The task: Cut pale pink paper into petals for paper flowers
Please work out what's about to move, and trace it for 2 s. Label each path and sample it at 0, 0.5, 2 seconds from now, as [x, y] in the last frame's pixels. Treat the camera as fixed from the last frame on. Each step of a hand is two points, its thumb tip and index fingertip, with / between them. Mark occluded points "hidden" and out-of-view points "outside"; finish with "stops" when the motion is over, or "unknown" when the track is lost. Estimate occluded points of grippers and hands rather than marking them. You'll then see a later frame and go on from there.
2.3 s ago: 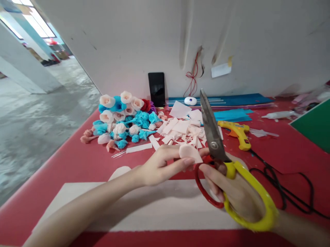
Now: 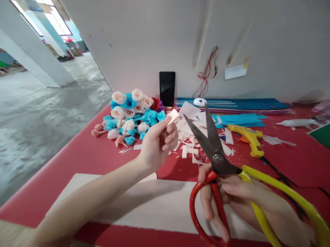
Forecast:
right hand: [222, 180]/[207, 184] [217, 186]/[199, 195] [217, 186]/[204, 197]

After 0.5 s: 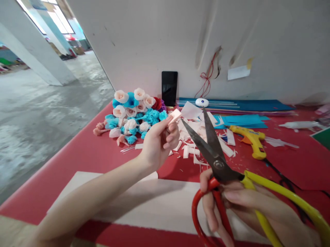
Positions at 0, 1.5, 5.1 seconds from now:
scissors with red and yellow handles: [224, 172] [221, 170] [274, 156]
folded pale pink paper petal piece: [174, 116] [176, 118] [211, 174]
left hand: [171, 118]/[170, 131] [174, 118]/[173, 134] [213, 186]/[194, 173]
right hand: [220, 187]/[202, 195] [220, 186]/[207, 198] [223, 173]/[235, 157]

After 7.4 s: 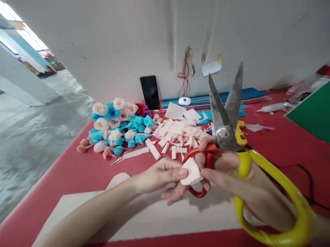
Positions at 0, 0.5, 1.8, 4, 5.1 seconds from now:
scissors with red and yellow handles: [227, 143] [222, 140] [218, 140] [217, 137] [234, 139]
folded pale pink paper petal piece: [191, 172] [190, 166] [185, 154] [198, 164] [193, 168]
left hand: [187, 169]/[182, 195] [187, 164]/[183, 192] [182, 152]/[177, 178] [221, 212]/[210, 235] [181, 168]/[176, 175]
right hand: [203, 169]/[204, 176] [202, 164]/[203, 173] [199, 154]/[205, 175] [200, 158]/[199, 149] [210, 156]/[211, 162]

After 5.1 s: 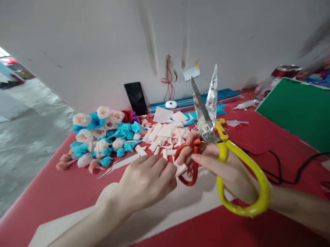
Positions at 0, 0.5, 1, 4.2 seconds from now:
scissors with red and yellow handles: [210, 136] [225, 134] [225, 141] [187, 180]
folded pale pink paper petal piece: [180, 167] [179, 162] [177, 166] [126, 136]
left hand: [170, 169]/[166, 176] [169, 152]/[177, 187] [176, 162]/[171, 198] [126, 137]/[116, 161]
right hand: [193, 154]/[193, 159] [202, 149]/[198, 149] [196, 154]/[199, 156] [182, 186]/[174, 211]

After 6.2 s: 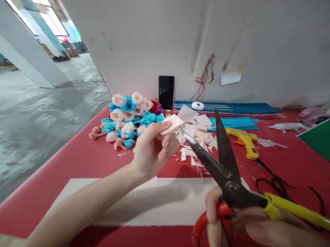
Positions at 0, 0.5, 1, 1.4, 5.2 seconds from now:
scissors with red and yellow handles: hidden hidden [234, 195] [234, 195] [229, 190]
folded pale pink paper petal piece: [172, 124] [172, 124] [174, 125] [174, 124] [200, 152]
left hand: [169, 125]/[162, 147] [169, 124]/[162, 147] [171, 125]/[164, 149] [172, 124]/[165, 149] [196, 154]/[188, 181]

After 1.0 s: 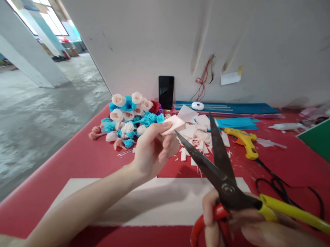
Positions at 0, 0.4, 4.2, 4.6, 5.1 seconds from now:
scissors with red and yellow handles: [233, 195] [232, 195] [228, 190] [230, 169] [201, 168]
folded pale pink paper petal piece: [173, 125] [174, 124] [200, 152] [196, 147] [197, 146]
left hand: [170, 125]/[164, 149] [171, 124]/[164, 149] [195, 154]/[187, 181] [194, 149]/[188, 172] [195, 146]/[192, 170]
right hand: [229, 204]/[207, 223] [230, 206]/[211, 223] [214, 203]/[202, 218] [218, 167]/[207, 186] [206, 174]/[203, 171]

